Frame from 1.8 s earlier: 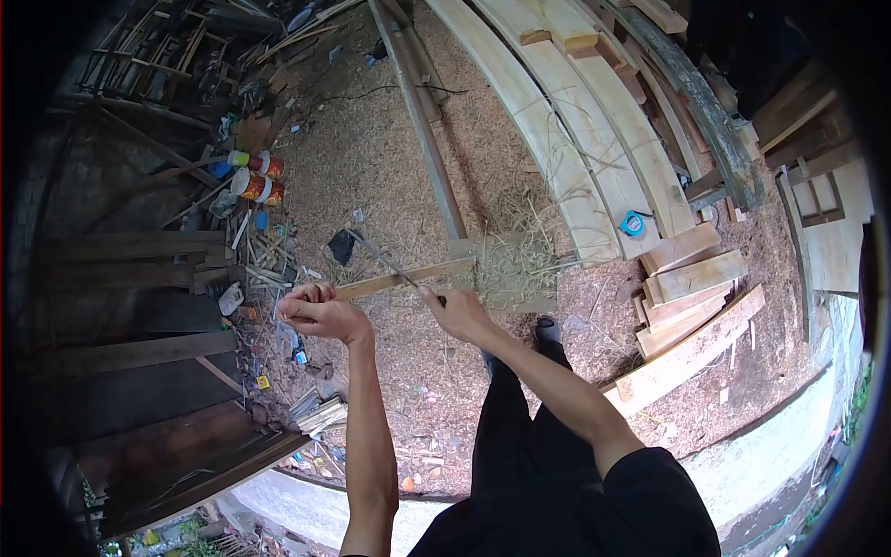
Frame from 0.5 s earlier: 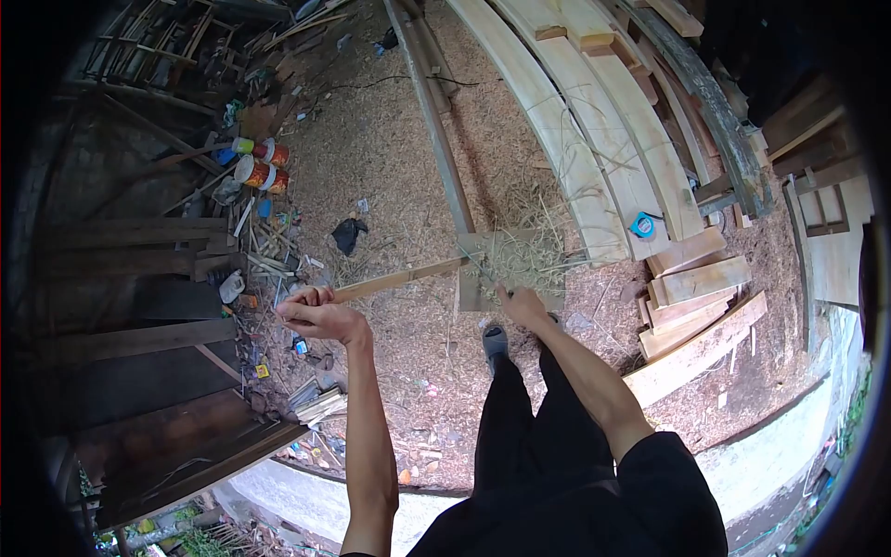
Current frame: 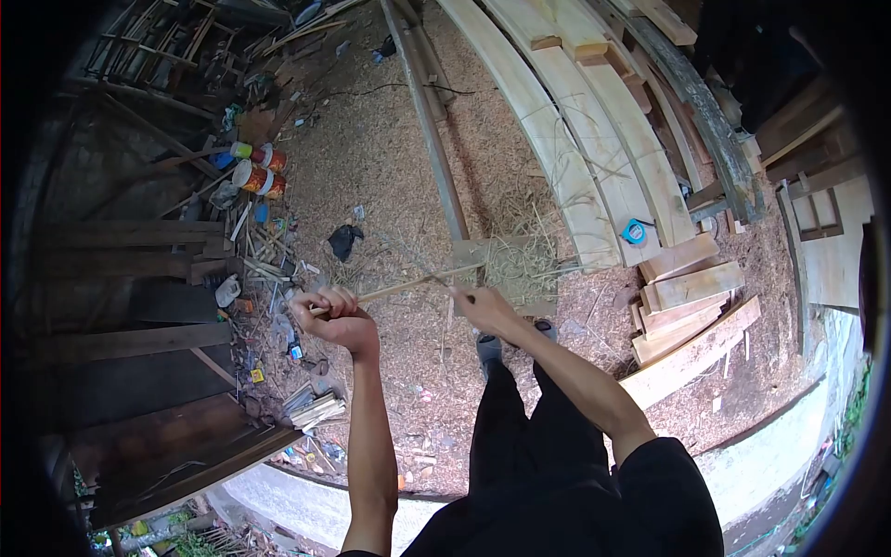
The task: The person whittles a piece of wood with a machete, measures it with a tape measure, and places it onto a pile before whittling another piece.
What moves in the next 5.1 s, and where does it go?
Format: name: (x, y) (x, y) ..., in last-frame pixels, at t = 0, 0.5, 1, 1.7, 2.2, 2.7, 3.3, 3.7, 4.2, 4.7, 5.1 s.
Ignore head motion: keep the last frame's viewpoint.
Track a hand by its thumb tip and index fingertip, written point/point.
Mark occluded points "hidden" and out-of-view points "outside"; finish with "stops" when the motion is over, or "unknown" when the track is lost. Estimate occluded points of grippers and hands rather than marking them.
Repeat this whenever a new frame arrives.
flat pale bamboo strip: (398, 288) (401, 293) (409, 300) (400, 297) (387, 298) (380, 300) (370, 301) (360, 301) (362, 296) (375, 287) (380, 261)
machete with black handle: (437, 278) (479, 285) (468, 299) (470, 302) (491, 298) (486, 297) (473, 305) (489, 303) (495, 309) (504, 287) (426, 190)
left hand: (293, 307)/(321, 306) (306, 308)/(332, 311) (293, 333)/(333, 323) (299, 305)/(326, 318) (296, 300)/(328, 315) (282, 304)/(308, 312) (276, 299)/(300, 312) (275, 289)/(300, 302) (277, 277)/(300, 287) (355, 272)/(354, 262) (371, 253)/(361, 232)
right hand: (457, 289)/(473, 310) (484, 291)/(495, 309) (471, 305)/(479, 322) (474, 309)/(482, 323) (504, 316)/(509, 322) (497, 318)/(503, 329) (483, 319)/(493, 328) (492, 319)/(498, 334) (500, 328)/(507, 343) (483, 317)/(498, 324) (406, 246)/(430, 243)

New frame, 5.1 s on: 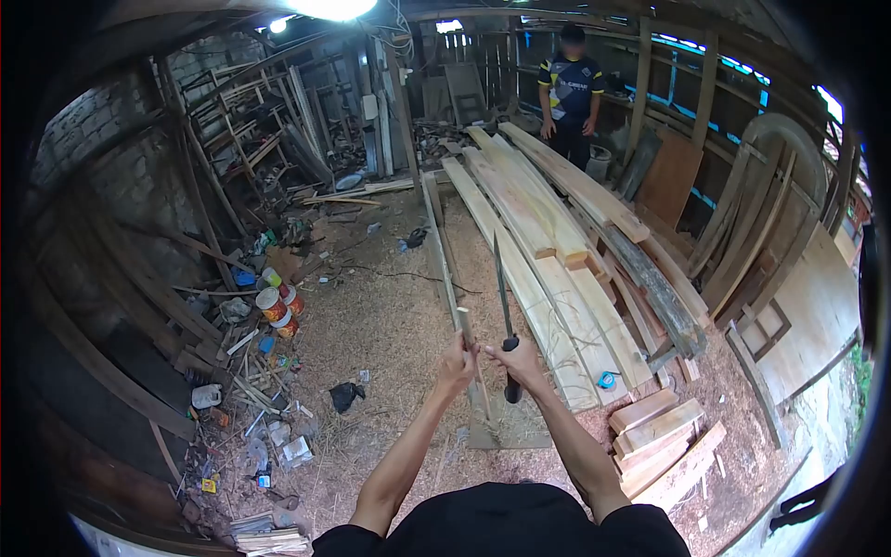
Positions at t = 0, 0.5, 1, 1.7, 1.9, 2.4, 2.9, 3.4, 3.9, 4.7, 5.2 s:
flat pale bamboo strip: (472, 355) (471, 337) (464, 359) (399, 358) (420, 366) (465, 381) (471, 388) (478, 400) (480, 403) (476, 405) (473, 382)
machete with black handle: (507, 317) (505, 279) (522, 276) (530, 354) (526, 373) (529, 388) (513, 404) (502, 412) (507, 413) (520, 426) (541, 420)
left hand: (473, 345)/(468, 333) (467, 349)/(466, 307) (480, 386)/(478, 382) (372, 349)/(390, 354) (415, 357)/(426, 364) (452, 346)/(456, 361) (456, 362)/(461, 382) (443, 384)/(451, 405) (450, 388)/(459, 409) (439, 389)/(451, 408) (467, 374)/(465, 375)
right hand: (490, 348)/(500, 351) (482, 332)/(497, 320) (487, 313)/(499, 309) (520, 362)/(527, 379) (528, 373)/(529, 395) (533, 389)/(537, 409) (519, 406)/(525, 426) (507, 412)/(513, 434) (515, 417)/(520, 434) (529, 428)/(534, 444) (547, 422)/(557, 438)

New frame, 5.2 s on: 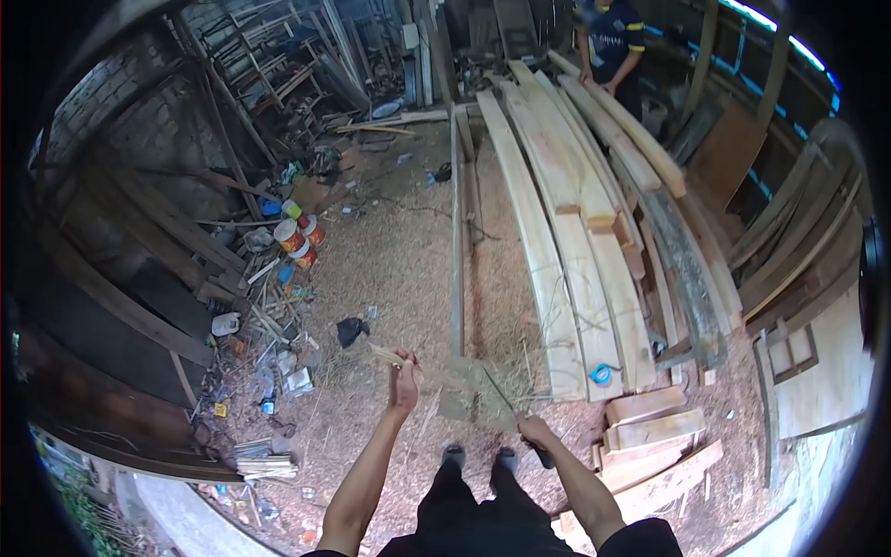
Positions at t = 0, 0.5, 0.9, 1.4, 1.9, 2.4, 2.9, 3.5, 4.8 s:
flat pale bamboo strip: (415, 366) (402, 336) (397, 329) (389, 342) (409, 343) (413, 347) (406, 354) (418, 355) (425, 366)
machete with black handle: (510, 407) (496, 389) (471, 393) (432, 367) (435, 366) (476, 390) (474, 394) (488, 406) (543, 405)
left hand: (409, 356)/(408, 356) (373, 290)/(384, 304) (371, 286)/(382, 310) (359, 302)/(367, 325) (367, 299)/(374, 322) (365, 305)/(373, 326) (350, 318)/(362, 338) (367, 315)/(376, 337) (454, 389)/(460, 379)
right hand: (515, 411)/(522, 431) (502, 394)/(504, 418) (475, 402)/(476, 426) (436, 382)/(440, 406) (441, 381)/(443, 402) (481, 396)/(485, 420) (477, 395)/(483, 420) (494, 414)/(499, 437) (520, 403)/(533, 399)

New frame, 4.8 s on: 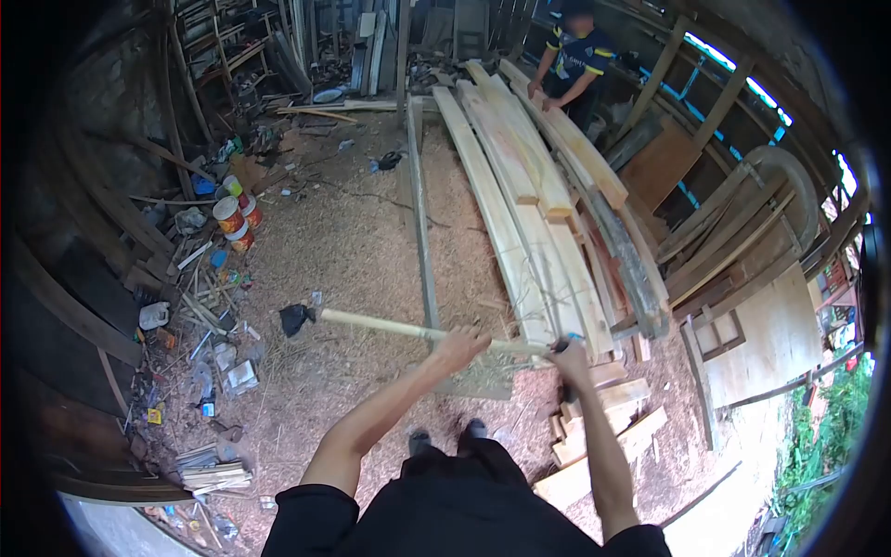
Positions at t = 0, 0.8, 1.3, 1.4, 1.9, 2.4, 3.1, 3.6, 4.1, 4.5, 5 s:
flat pale bamboo strip: (434, 334) (448, 367) (447, 384) (450, 383) (457, 377) stops
machete with black handle: (564, 354) (520, 343) (513, 368) (517, 367) (542, 366) (560, 326) (555, 317) stops
blue tape measure: (574, 338) (574, 338) (574, 338) (574, 338) (574, 338) (574, 338) (574, 338) (571, 343) (520, 364) (470, 371) (469, 397)
left hand: (481, 350)/(484, 340) (463, 358)/(465, 353) (458, 373)/(463, 367) (458, 373)/(463, 367) (473, 363)/(476, 355) (542, 321)/(547, 310) (541, 324)/(542, 313) (573, 353)/(572, 343) (514, 357)/(511, 355) (459, 371)/(462, 370) (447, 394)/(444, 389)
right hand: (545, 354)/(554, 350) (532, 377)/(540, 368) (520, 390)/(528, 381) (523, 385)/(535, 377) (545, 380)/(559, 383) (577, 328)/(577, 324) (578, 320)/(574, 314) (575, 348)/(573, 332) (523, 359)/(518, 349) (462, 373)/(462, 366) (464, 403)/(458, 393)

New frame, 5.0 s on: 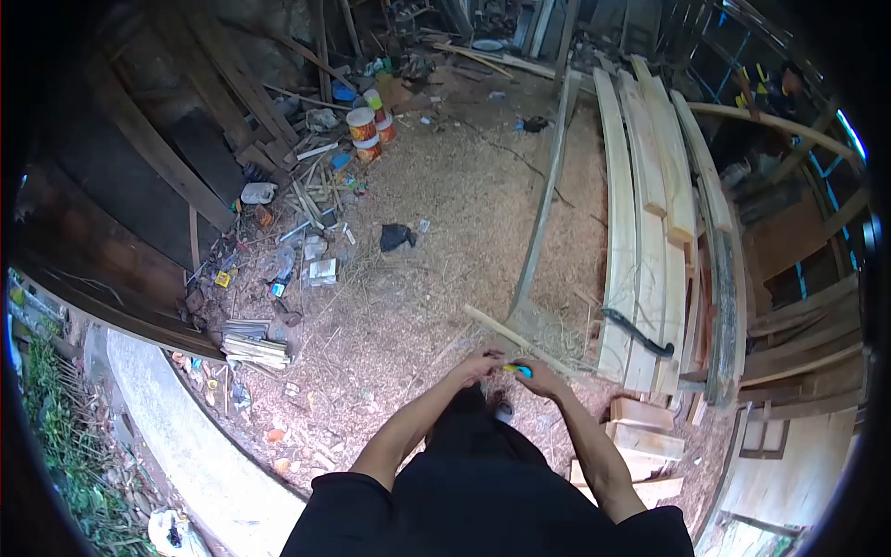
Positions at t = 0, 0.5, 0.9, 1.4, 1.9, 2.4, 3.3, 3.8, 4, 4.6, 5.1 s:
blue tape measure: (523, 370) (530, 349) (510, 337) (513, 338) (513, 342) (595, 396) (608, 405) (612, 406) (613, 404) (621, 393) (609, 365)
left hand: (505, 358)/(505, 352) (472, 320)/(470, 316) (461, 306)/(459, 303) (464, 310)/(464, 309) (465, 311)/(462, 309) (467, 303)/(465, 300) (475, 308)/(473, 303) (477, 309)/(474, 304) (476, 309)/(474, 304) (504, 293)/(505, 288) (604, 352)/(608, 349)
right hand: (516, 373)/(516, 362) (519, 348)/(525, 350) (503, 332)/(511, 335) (506, 332)/(514, 335) (507, 335)/(513, 338) (587, 394)/(591, 398) (601, 406)/(602, 406) (605, 407)/(608, 407) (605, 406)/(608, 406) (610, 396)/(615, 395) (595, 372)/(612, 356)

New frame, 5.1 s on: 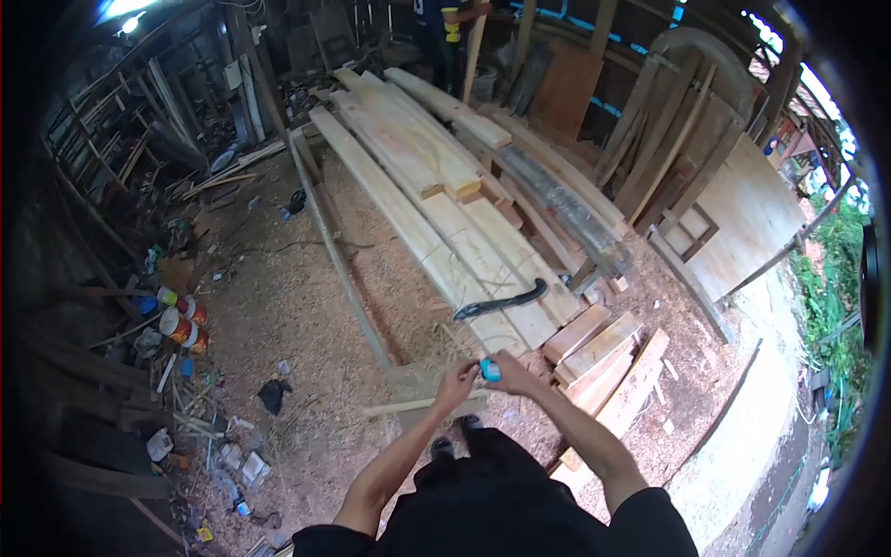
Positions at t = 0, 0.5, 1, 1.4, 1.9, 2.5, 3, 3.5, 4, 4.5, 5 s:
flat pale bamboo strip: (423, 402) (423, 402) (446, 405) (433, 407) (448, 424) (341, 510) (300, 536) (265, 556) outside outside outside
blue tape measure: (490, 370) (514, 359) (512, 342) (510, 330) (510, 330) hidden hidden hidden hidden hidden hidden
left hand: (475, 368)/(477, 361) (478, 374)/(481, 371) (447, 402)/(443, 394) (419, 407)/(410, 398) (405, 450)/(403, 441) (330, 545)/(320, 542) outside outside outside outside outside
right hand: (485, 386)/(486, 360) (514, 372)/(513, 352) (500, 334)/(498, 315) (506, 388)/(499, 381) (493, 397)/(483, 389) (342, 454)/(338, 450) (270, 486)/(270, 481) (221, 518)/(219, 514) outside (219, 554)/(216, 554) (213, 556)/(209, 553)

